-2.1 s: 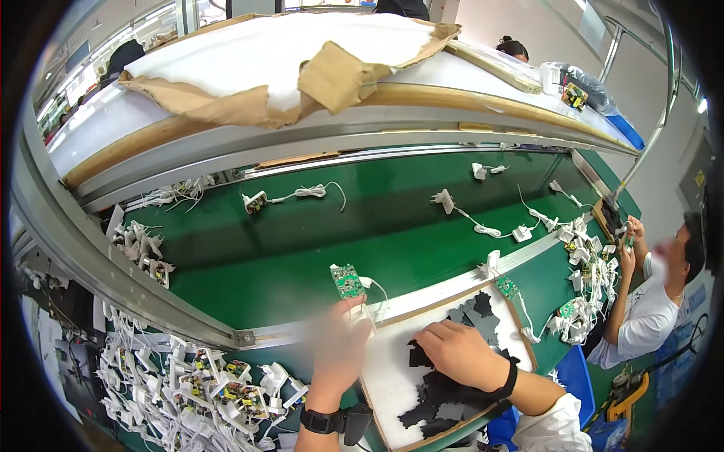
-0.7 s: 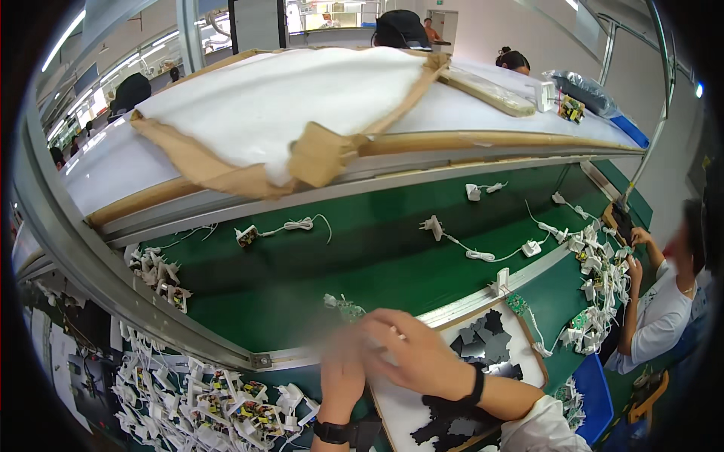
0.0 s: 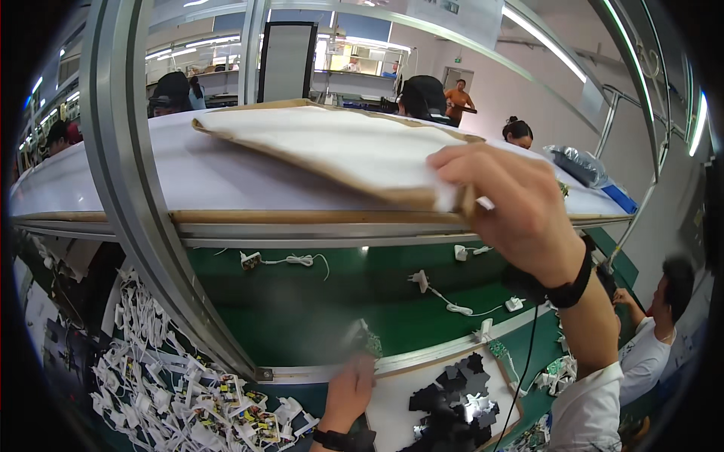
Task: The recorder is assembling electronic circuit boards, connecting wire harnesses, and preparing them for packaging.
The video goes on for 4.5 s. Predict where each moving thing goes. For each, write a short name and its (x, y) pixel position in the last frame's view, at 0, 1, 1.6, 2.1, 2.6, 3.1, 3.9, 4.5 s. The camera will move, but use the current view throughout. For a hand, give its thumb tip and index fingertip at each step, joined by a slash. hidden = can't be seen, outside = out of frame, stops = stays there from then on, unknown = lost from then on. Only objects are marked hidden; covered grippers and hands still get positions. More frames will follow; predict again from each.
cardboard tray with white foam lining: (345, 149) (419, 154) (426, 161) (437, 111) (420, 76) (427, 86) (456, 135) (486, 172)
circuit board with white cable: (370, 342) (377, 347) (376, 352) (373, 356) (376, 353) (379, 352) (385, 350) hidden
left hand: (368, 362)/(370, 362) (378, 363)/(376, 361) (385, 366)/(381, 367) (380, 367)/(376, 367) (382, 369)/(379, 363) (384, 365)/(377, 357) (396, 365)/(389, 363) (405, 364)/(400, 362)
right hand: (461, 189)/(444, 164) (513, 226)/(520, 194) (518, 258)/(548, 213) (540, 144)/(533, 122) (474, 76)/(467, 70) (462, 79)/(454, 76) (511, 210)/(514, 176) (481, 304)/(494, 293)

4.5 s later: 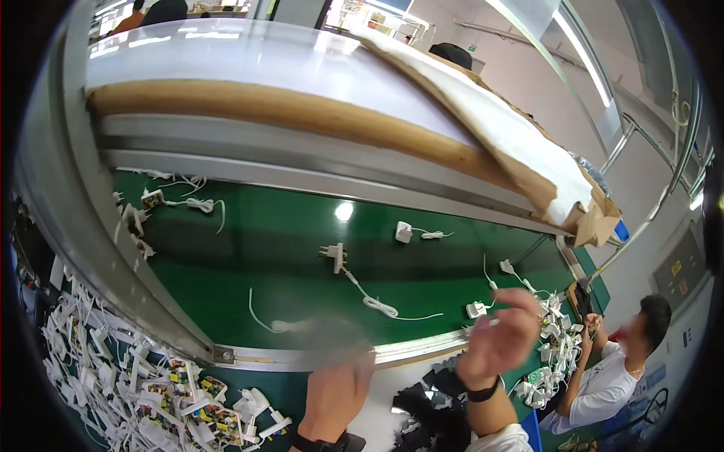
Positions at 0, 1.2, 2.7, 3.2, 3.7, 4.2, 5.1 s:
circuit board with white cable: hidden (401, 322) (359, 354) (354, 365) (371, 358) (357, 359) (368, 351)
left hand: (372, 362)/(366, 358) (378, 358)/(378, 353) (329, 332)/(351, 328) (332, 339)/(347, 335) (349, 345)/(356, 338) stops
right hand: (480, 319)/(499, 311) (402, 331)/(400, 297) (384, 366)/(379, 349) (369, 369)/(365, 357) (385, 346)/(381, 339) (373, 360)/(368, 350) (365, 364)/(362, 342)

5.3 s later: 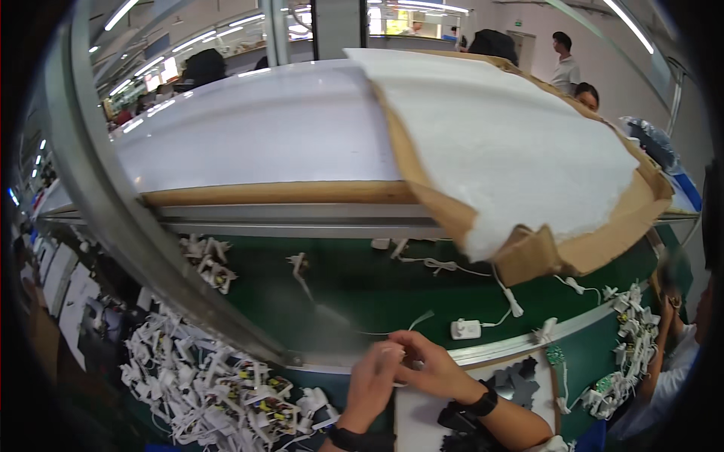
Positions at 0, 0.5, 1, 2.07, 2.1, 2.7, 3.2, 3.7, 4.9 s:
circuit board with white cable: (398, 357) (385, 360) hidden hidden hidden (400, 367) (502, 301) (487, 288) (435, 264)
left hand: (393, 351)/(398, 351) (394, 352)/(396, 348) (377, 350)/(386, 348) (376, 350)/(389, 348) (376, 350)/(388, 347) (406, 361)/(400, 353) (412, 373)/(407, 366) (415, 374)/(410, 366) (424, 374)/(416, 362)
right hand: (393, 368)/(390, 340) (390, 373)/(386, 342) (392, 371)/(387, 349) (391, 370)/(387, 343) (390, 371)/(387, 342) (396, 371)/(384, 344) (494, 297)/(499, 286) (488, 297)/(493, 279) (436, 326)/(443, 294)

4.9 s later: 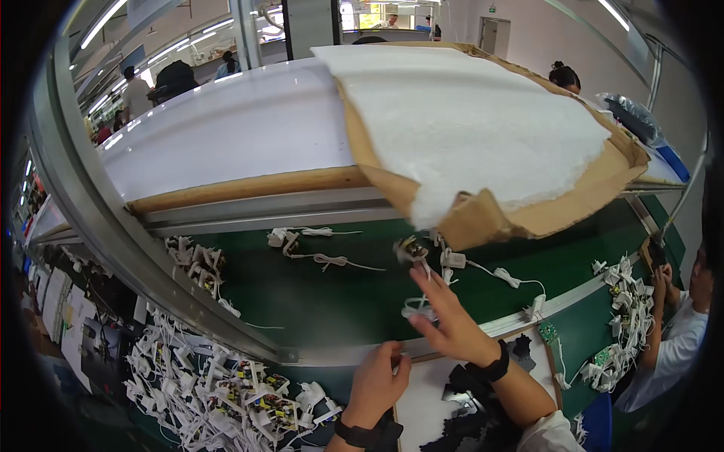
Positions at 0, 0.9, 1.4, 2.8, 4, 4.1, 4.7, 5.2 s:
circuit board with white cable: (411, 251) (430, 255) stops
left hand: (409, 360)/(401, 349) (404, 364)/(400, 353) (410, 363)/(406, 351) (437, 364)/(431, 358) (431, 364)/(425, 360) (431, 365)/(425, 361) (422, 369)/(418, 361) (424, 369)/(418, 362)
right hand: (414, 313)/(419, 280) (405, 336)/(403, 320) (408, 333)/(404, 321) (421, 337)/(417, 330) (422, 335)/(416, 328) (422, 335)/(416, 328) (445, 364)/(445, 359) (433, 382)/(431, 374)

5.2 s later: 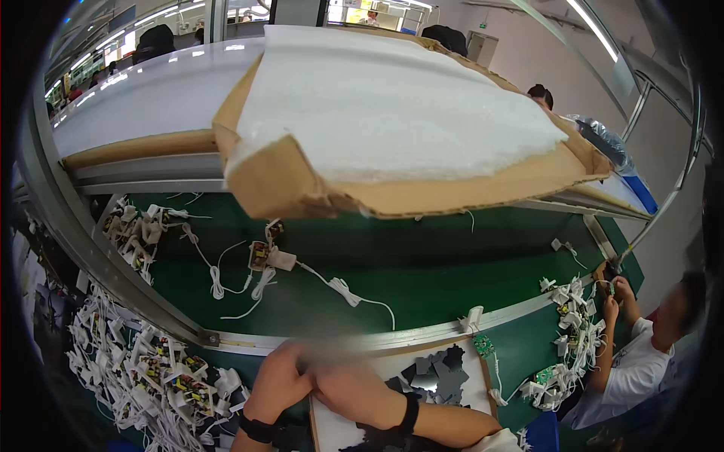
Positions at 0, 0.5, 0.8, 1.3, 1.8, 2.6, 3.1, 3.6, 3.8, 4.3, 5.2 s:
white foam sheet under black pieces: (402, 399) (402, 399) (402, 399) (402, 399) (402, 399) (381, 416) (392, 417) (395, 411) (400, 407) (401, 408) (391, 399)
left hand: (316, 366)/(310, 357) (318, 365)/(314, 356) (316, 365)/(315, 356) (323, 365)/(321, 355) (320, 364)/(317, 354) (345, 379)/(342, 377) (319, 354)/(318, 350) (312, 351)/(311, 349) (314, 351)/(312, 347) (316, 367)/(318, 355) (320, 366)/(319, 357)
right hand: (324, 380)/(323, 372) (325, 380)/(332, 372) (324, 378)/(335, 371) (331, 381)/(345, 374) (336, 380)/(358, 368) (348, 393)/(361, 378) (371, 382)/(365, 377) (329, 380)/(322, 357) (331, 375)/(326, 350) (331, 371)/(333, 353) outside

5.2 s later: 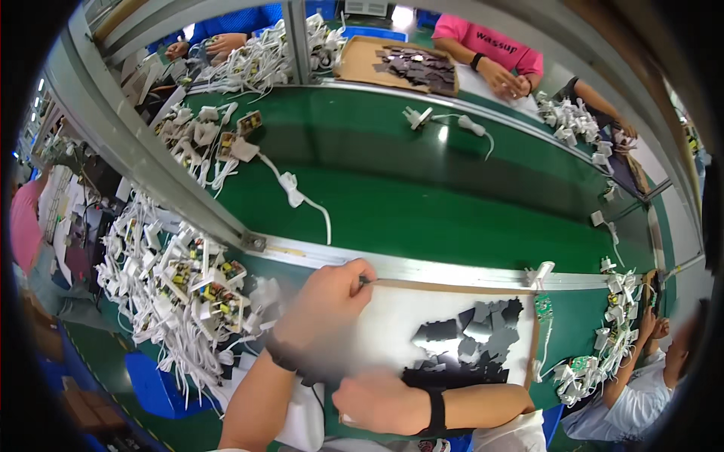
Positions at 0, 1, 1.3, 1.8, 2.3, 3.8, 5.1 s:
green circuit board with white plug and cable: (544, 307) (544, 307) (544, 307) (563, 279) (581, 248) (418, 346) (405, 302)
white foam sheet under black pieces: (439, 350) (475, 353) stops
left hand: (368, 291)/(369, 281) (358, 287)/(357, 281) (358, 287)/(355, 284) (367, 288)/(363, 283) (377, 288)/(375, 283) (430, 390)/(424, 371) (399, 317)/(407, 252)
right hand: (355, 413)/(356, 408) (314, 384)/(312, 377) (322, 369)/(325, 362) (541, 257)/(559, 241) (596, 245)/(595, 223) (461, 293)/(463, 269) (423, 283)/(426, 270)

